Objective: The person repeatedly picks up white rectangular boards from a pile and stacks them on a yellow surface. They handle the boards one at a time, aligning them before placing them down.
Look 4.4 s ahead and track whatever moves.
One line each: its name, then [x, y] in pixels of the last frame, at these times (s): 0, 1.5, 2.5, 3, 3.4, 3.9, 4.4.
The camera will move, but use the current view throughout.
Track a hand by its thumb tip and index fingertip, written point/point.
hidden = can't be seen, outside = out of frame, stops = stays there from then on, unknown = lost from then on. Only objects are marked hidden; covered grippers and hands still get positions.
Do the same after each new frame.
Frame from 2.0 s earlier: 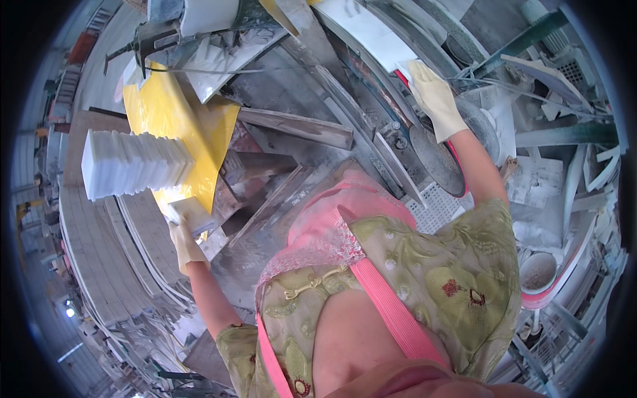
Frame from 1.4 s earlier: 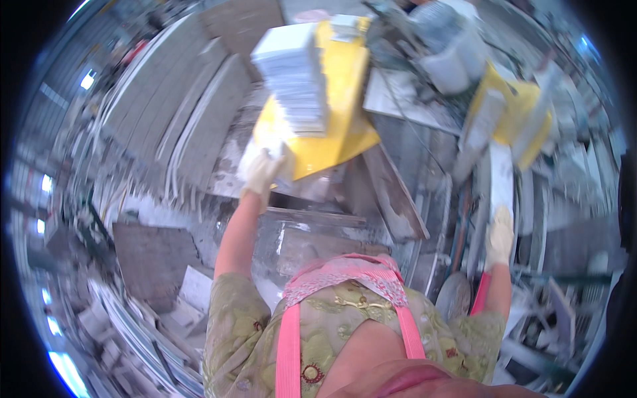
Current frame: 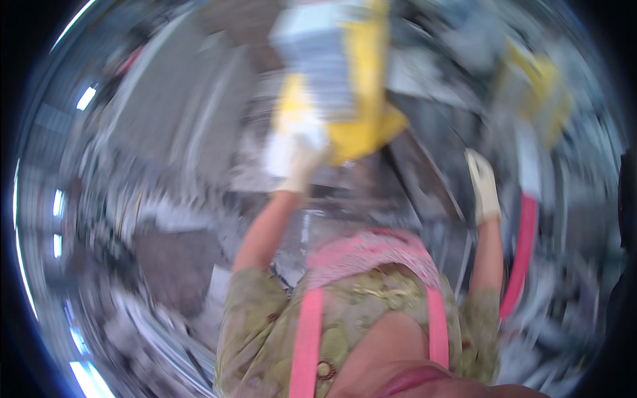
short stack of white tiles: [307, 139] [310, 148] [313, 149] [322, 142] [317, 137] [319, 143] [320, 137]
bunch of white square tiles: [530, 174] [531, 224] [526, 211] [431, 158] [339, 145] hidden hidden
left hand: [328, 145]/[304, 137] [317, 135]/[296, 123] [320, 138]/[299, 125] [337, 138]/[320, 137] [335, 138]/[317, 135] [338, 152]/[305, 138] [339, 151]/[303, 134]
right hand: [470, 163]/[467, 151] [520, 238]/[535, 218] [524, 215]/[531, 198] [440, 157]/[435, 154] [321, 155]/[338, 140] [357, 146]/[345, 135] [340, 148]/[328, 133]

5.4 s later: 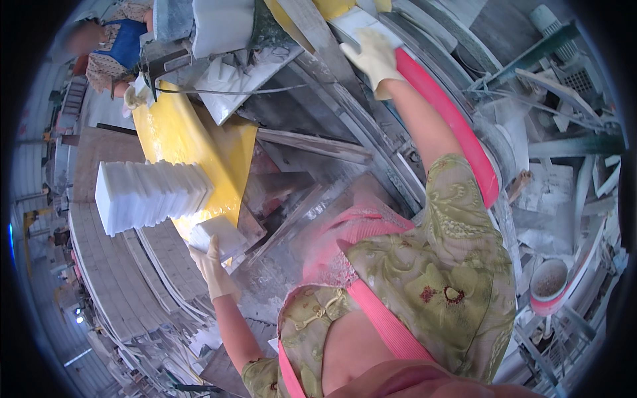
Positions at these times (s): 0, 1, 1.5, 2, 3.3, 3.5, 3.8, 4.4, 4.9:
short stack of white tiles: [217, 237] [217, 238] [216, 236] [215, 235] [215, 223] [215, 220] [222, 222] [219, 237] [218, 233]
bunch of white square tiles: [364, 30] [404, 66] [422, 91] [421, 83] [225, 223] [211, 235] [214, 240] hidden hidden
left hand: [214, 235]/[192, 236] [212, 236]/[191, 238] [211, 232]/[192, 229] [210, 232]/[192, 228] [223, 216]/[202, 226] [224, 216]/[203, 229] [224, 218]/[201, 229] [214, 231]/[198, 237] [235, 226]/[201, 245]
right hand: [342, 45]/[357, 34] [378, 64]/[392, 44] [444, 117]/[431, 84] [435, 95]/[429, 73] [243, 190]/[243, 182] [223, 221]/[228, 203] [256, 242]/[228, 203] [254, 237]/[214, 208] [255, 241]/[213, 206]

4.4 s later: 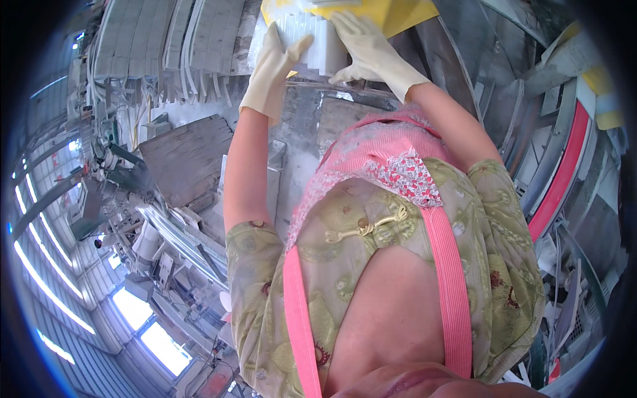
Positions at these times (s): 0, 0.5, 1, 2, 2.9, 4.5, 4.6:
short stack of white tiles: [307, 45] [309, 40] [301, 33] [306, 38] [308, 33] [180, 62] [177, 62]
left hand: [315, 37]/[283, 24] [336, 54]/[276, 34] [321, 57]/[279, 12] [284, 49]/[273, 51] [324, 54]/[280, 18] [181, 70]/[165, 55] [178, 69]/[163, 55]
right hand: [335, 78]/[333, 17] [334, 83]/[332, 15] [335, 18]/[322, 6] [301, 12]/[304, 14] [293, 13]/[297, 13] [191, 50]/[192, 50] [186, 51]/[187, 50]

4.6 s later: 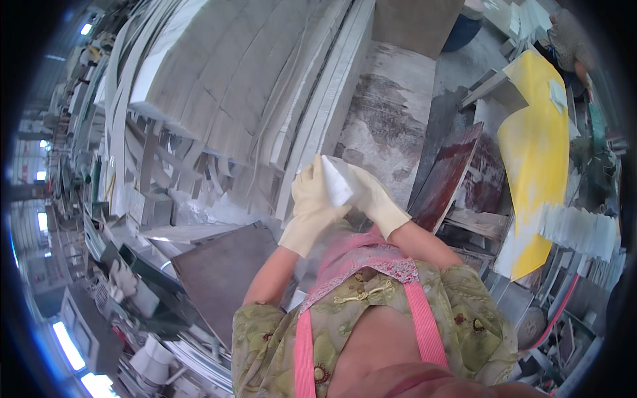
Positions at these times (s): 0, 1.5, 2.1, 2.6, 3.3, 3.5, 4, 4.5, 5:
short stack of white tiles: [336, 182] [375, 6] [372, 3] [365, 4] outside outside outside outside [367, 3]
left hand: [351, 204]/[317, 155] [371, 1]/outside [370, 1]/outside outside outside stops
right hand: [353, 170]/[341, 163] [374, 13]/[374, 14] [376, 5]/[377, 11] outside/[374, 9] [360, 0]/outside [360, 0]/outside [360, 1]/outside outside outside/[383, 4]

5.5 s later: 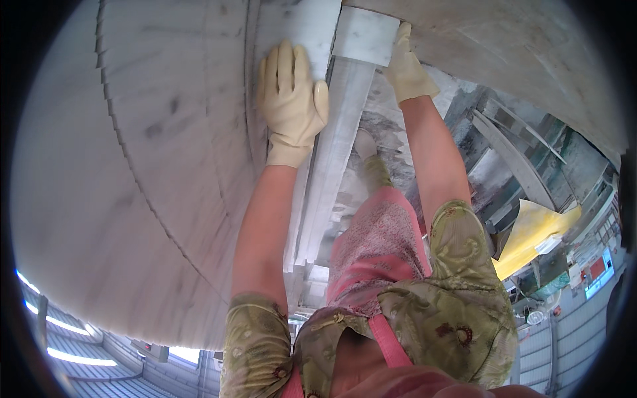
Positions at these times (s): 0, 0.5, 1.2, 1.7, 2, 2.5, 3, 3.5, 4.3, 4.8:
short stack of white tiles: [365, 36] [365, 35] [359, 40] [365, 51] [361, 47] [365, 37] [356, 34] [357, 51] hidden hidden
left hand: [324, 77]/[302, 46] [325, 76]/[302, 46] [327, 77]/[304, 45] [318, 76]/[293, 41] [328, 74]/[308, 45] [331, 79]/[304, 46] [331, 82]/[305, 50] [336, 79]/[312, 48] [343, 231]/[337, 223] [360, 255]/[365, 249]
right hand: [376, 22]/[390, 19] [372, 43]/[390, 38] [354, 55]/[371, 14] [391, 58]/[404, 29] [373, 64]/[389, 49] [373, 76]/[381, 45] [372, 35]/[388, 28] [362, 50]/[372, 13] [411, 189]/[415, 181] [384, 266]/[388, 262]

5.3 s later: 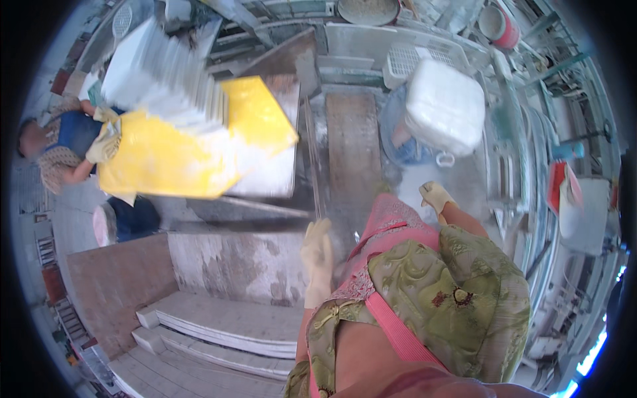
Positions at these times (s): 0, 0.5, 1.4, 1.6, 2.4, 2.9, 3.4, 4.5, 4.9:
white square tile: hidden [451, 88] [451, 88] [451, 88] [448, 89] [419, 52] [431, 44] outside outside
white square tile: hidden [422, 55] [422, 55] [422, 55] [422, 55] [417, 53] [428, 47] outside outside
white square tile: hidden hidden outside outside hidden hidden outside outside [271, 12]
left hand: [321, 232]/[324, 220] [325, 106]/[329, 102] outside outside outside outside outside outside [256, 16]/[262, 20]
right hand: [417, 187]/[420, 195] [381, 86]/[378, 95] [420, 56]/[416, 60] [427, 75]/[429, 82] [441, 96]/[456, 97] [416, 62]/[427, 55] [429, 47]/[424, 55] outside outside

